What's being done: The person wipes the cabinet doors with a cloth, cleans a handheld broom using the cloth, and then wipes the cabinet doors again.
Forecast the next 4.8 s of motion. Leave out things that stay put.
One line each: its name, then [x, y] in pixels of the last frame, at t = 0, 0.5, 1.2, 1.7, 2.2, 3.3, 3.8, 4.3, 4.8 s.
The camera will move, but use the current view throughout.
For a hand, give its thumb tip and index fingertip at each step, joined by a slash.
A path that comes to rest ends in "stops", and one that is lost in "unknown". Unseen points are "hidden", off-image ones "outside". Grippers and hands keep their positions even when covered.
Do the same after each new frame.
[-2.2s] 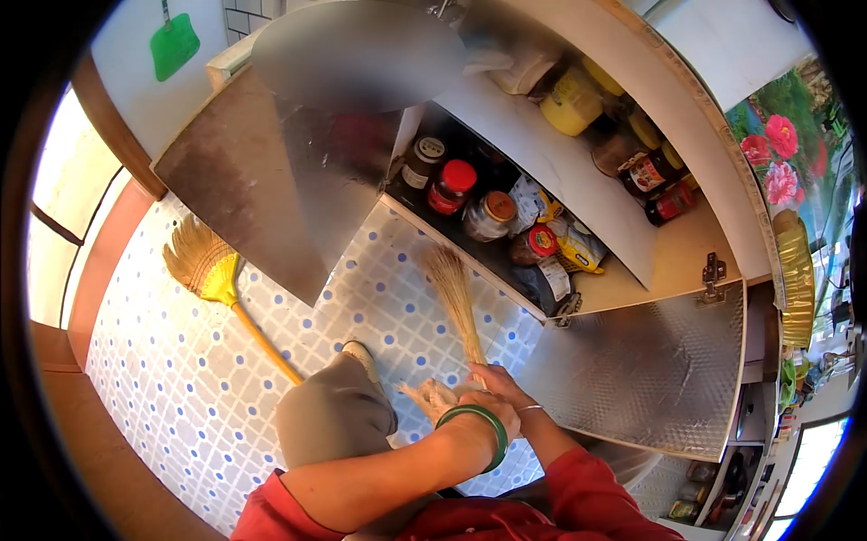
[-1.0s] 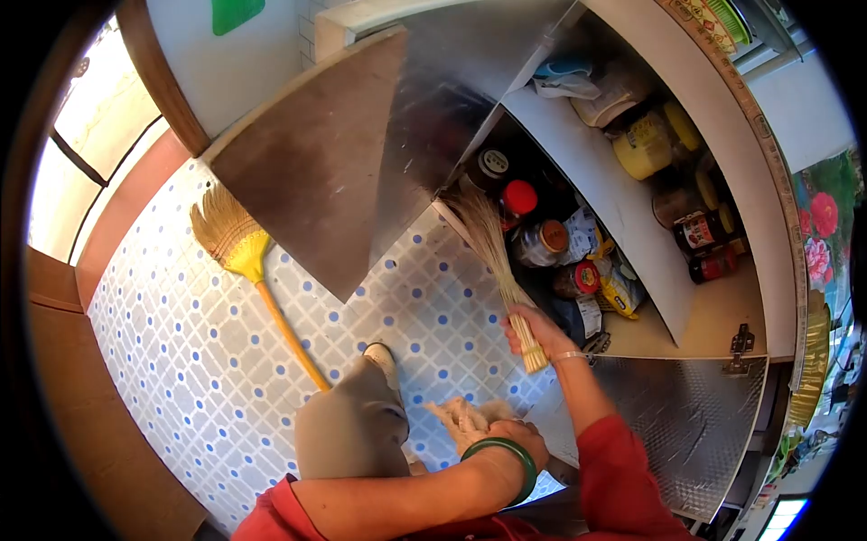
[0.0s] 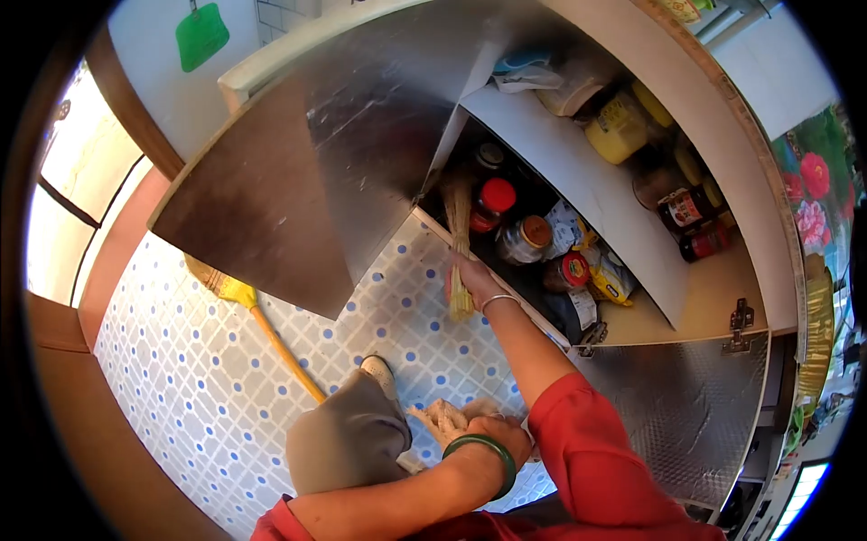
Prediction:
small straw hand broom: [459, 241] [492, 284] [499, 314] [519, 302] [511, 307] [499, 343] [476, 328] [453, 308] [481, 272]
beige cleaning cloth: [450, 419] [467, 423] [467, 422] [452, 421] [444, 423] [465, 428] [453, 434] [452, 433] [445, 425]
left hand: [498, 461]/[504, 446] [506, 469]/[522, 451] [510, 464]/[518, 453] [505, 461]/[513, 446] [492, 467]/[501, 449] [504, 471]/[509, 461] [496, 482]/[499, 475] [496, 481]/[506, 468] [494, 468]/[503, 449]
right hand: [451, 252]/[448, 270] [488, 308]/[485, 327] [496, 352]/[497, 367] [515, 322]/[511, 341] [509, 331]/[508, 348] [501, 391]/[501, 396] [469, 334]/[459, 355] [455, 329]/[453, 349] [485, 296]/[488, 314]

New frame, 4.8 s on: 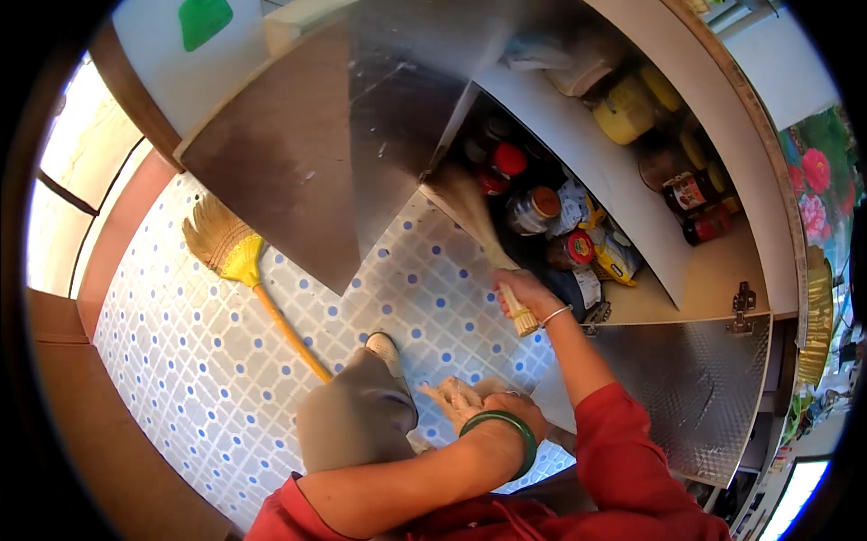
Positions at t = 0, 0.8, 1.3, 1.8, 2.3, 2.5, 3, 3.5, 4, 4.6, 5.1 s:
small straw hand broom: [490, 246] [458, 334] [511, 296] [447, 285] [479, 267] [449, 354] [656, 125] [570, 9] [554, 40] [487, 23] [415, 130]
beige cleaning cloth: [458, 399] [454, 396] [440, 410] hidden hidden hidden [445, 416] [447, 412] [442, 403] [443, 409] [462, 418]
left hand: [508, 442]/[516, 423] [509, 438]/[508, 427] [489, 447]/[490, 442] [483, 440]/[481, 429] [489, 454]/[490, 443] [476, 445]/[477, 438] [491, 456]/[488, 441] [487, 446]/[494, 426] [492, 445]/[490, 428] [499, 449]/[500, 430] [494, 439]/[498, 415]
right hand: [494, 270]/[497, 288] [485, 415]/[487, 402] [523, 376]/[520, 382] [473, 342]/[482, 357] [505, 357]/[501, 361] [489, 407]/[505, 402] [720, 414]/[707, 383] [739, 283]/[732, 246] [708, 197]/[728, 162] [677, 171]/[705, 151] [716, 453]/[731, 352]

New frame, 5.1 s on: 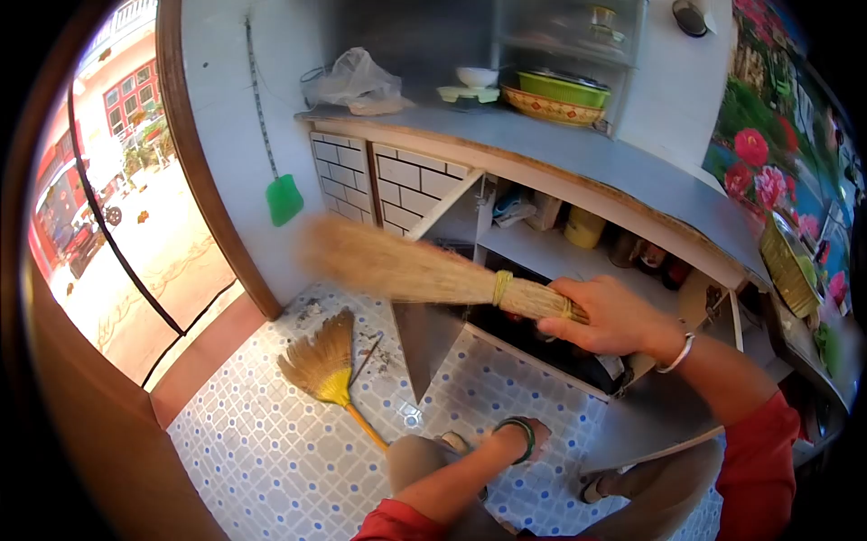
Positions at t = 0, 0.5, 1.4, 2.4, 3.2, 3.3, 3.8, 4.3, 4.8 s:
small straw hand broom: [447, 279] [536, 364] [502, 174] [589, 146] stops
beige cleaning cloth: [511, 450] [527, 459] [536, 454] [498, 425] [555, 437] [554, 437] [541, 439] [547, 438] [550, 437]
cabinet door with plain foil lining: [657, 413] [657, 413] [657, 413] [657, 413] [657, 413] [657, 413] [703, 382] [695, 381] [694, 381]
left hand: [534, 455]/[536, 443] [521, 462]/[527, 449] [541, 461]/[537, 448] [530, 451]/[535, 437] [555, 447]/[548, 428] [562, 428]/[541, 421] [545, 433]/[530, 427] [552, 436]/[538, 429] [553, 436]/[541, 426]
right hand: [547, 323]/[563, 302] [618, 429]/[610, 434] [600, 222]/[606, 195] [664, 246]/[654, 221] [760, 391]/[756, 375] [752, 392]/[749, 377] [740, 399]/[725, 388] stops

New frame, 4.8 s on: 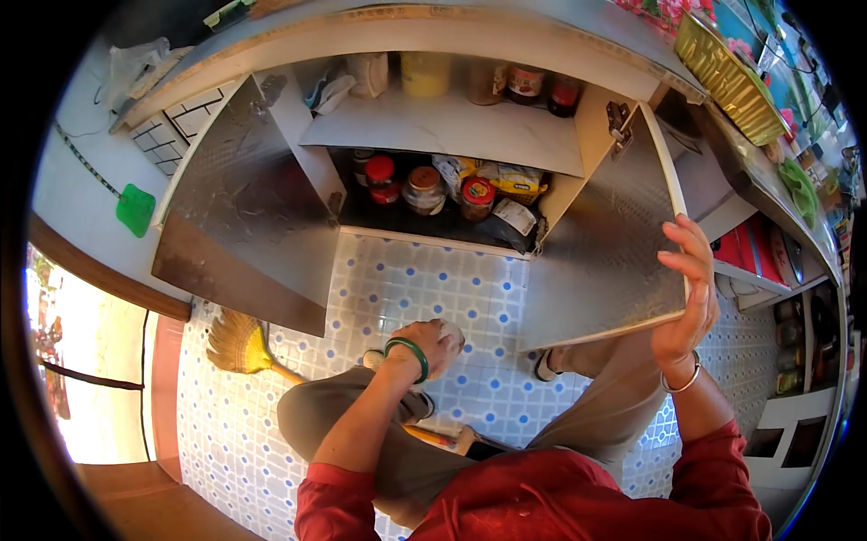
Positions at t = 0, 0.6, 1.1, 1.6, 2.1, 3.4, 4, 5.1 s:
beige cleaning cloth: [450, 338] [464, 327] [421, 325] [400, 322] [386, 322] [215, 100] [134, 249] [201, 212]
cabinet door with brick-pattern front and brown inner strip: [251, 220] [251, 220] [251, 220] [251, 220] [251, 220] [234, 200] [236, 153] [276, 217]
cabinet door with plain foil lining: [610, 243] [611, 255] [622, 273] [652, 252] [598, 155] stops
left hand: [450, 339]/[437, 327] [443, 293]/[453, 297] [408, 290]/[417, 297] [386, 296]/[387, 297] [332, 311]/[370, 284] [171, 257]/[162, 249] [191, 266]/[181, 255] [231, 239]/[199, 220]
right hand: [703, 284]/[664, 258] [703, 286]/[673, 266] [699, 294]/[679, 270] [730, 287]/[715, 261] [363, 344]/[376, 253] [233, 100]/[210, 95] [170, 269]/[135, 266] [194, 201]/[188, 191]

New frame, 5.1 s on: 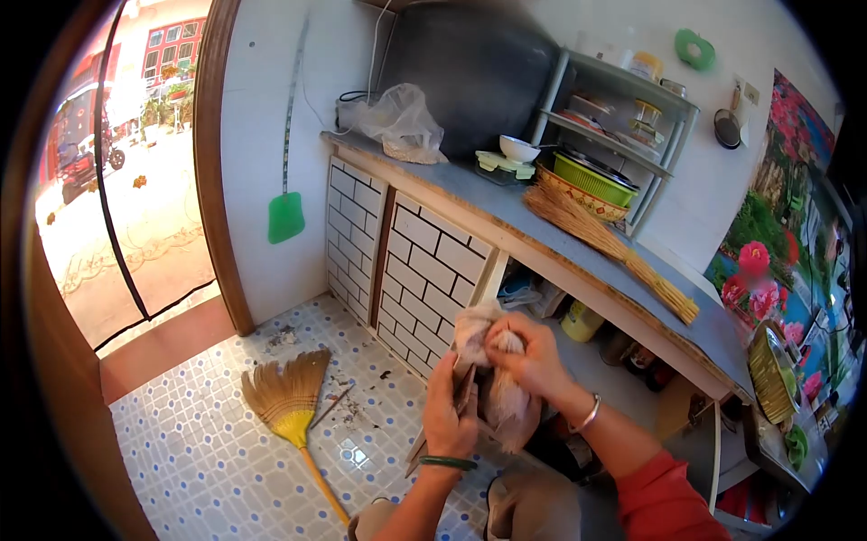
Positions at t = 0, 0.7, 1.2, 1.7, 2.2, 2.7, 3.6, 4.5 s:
beige cleaning cloth: [493, 368] [508, 361] [503, 313] [510, 305] [524, 370] [501, 278] [491, 392] [500, 276]
cabinet door with brick-pattern front and brown inner strip: [467, 379] [472, 366] [476, 365] [478, 363] [477, 349] [472, 348] [472, 339] [470, 339]
left hand: [473, 390]/[456, 356] [494, 401]/[476, 366] [502, 398]/[482, 367] [507, 399]/[488, 369] [512, 407]/[494, 370] [481, 398]/[462, 363] [469, 394]/[457, 366] [469, 394]/[452, 361]
right hand: [489, 355]/[492, 344] [487, 349]/[496, 334] [497, 309]/[503, 298] [495, 298]/[498, 289] [516, 363]/[509, 344] [494, 256]/[499, 249] [474, 381]/[474, 367] [497, 248]/[495, 247]

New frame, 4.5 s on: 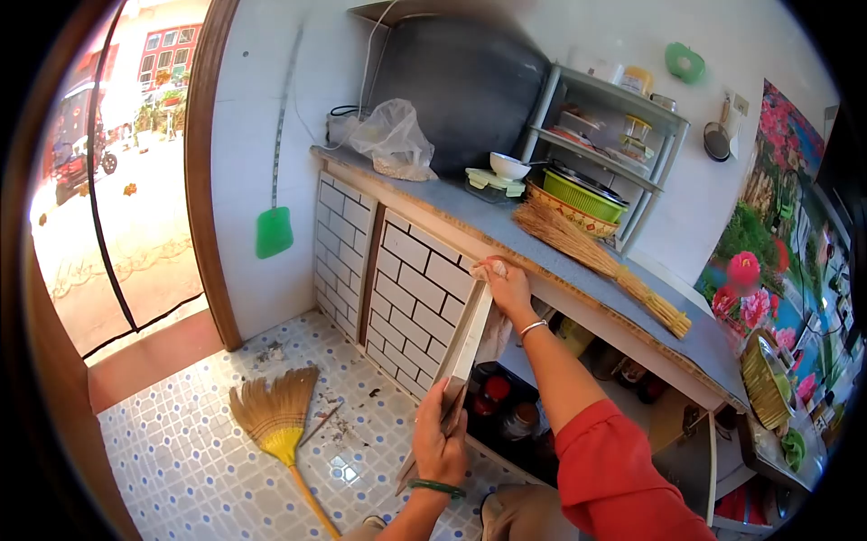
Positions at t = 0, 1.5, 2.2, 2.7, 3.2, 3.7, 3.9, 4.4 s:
beige cleaning cloth: [490, 295] [485, 306] [513, 383] [487, 282] [497, 366] [487, 294] [482, 281] [483, 374]
cabinet door with brick-pattern front and brown inner strip: [461, 358] [471, 374] [463, 400] [455, 398] [451, 408] [449, 389] [448, 380] [463, 400]
left hand: [462, 415]/[444, 383] [467, 421]/[453, 387] [516, 445]/[492, 403] [509, 449]/[478, 403] [498, 449]/[476, 407] [478, 445]/[459, 402] [467, 440]/[452, 399] [453, 442]/[448, 397]
right hand: [488, 266]/[485, 266] [482, 285]/[481, 281] [515, 368]/[502, 358] [487, 269]/[482, 266] [501, 364]/[492, 359] [489, 287]/[483, 284] [486, 267]/[482, 264] [480, 338]/[472, 329]

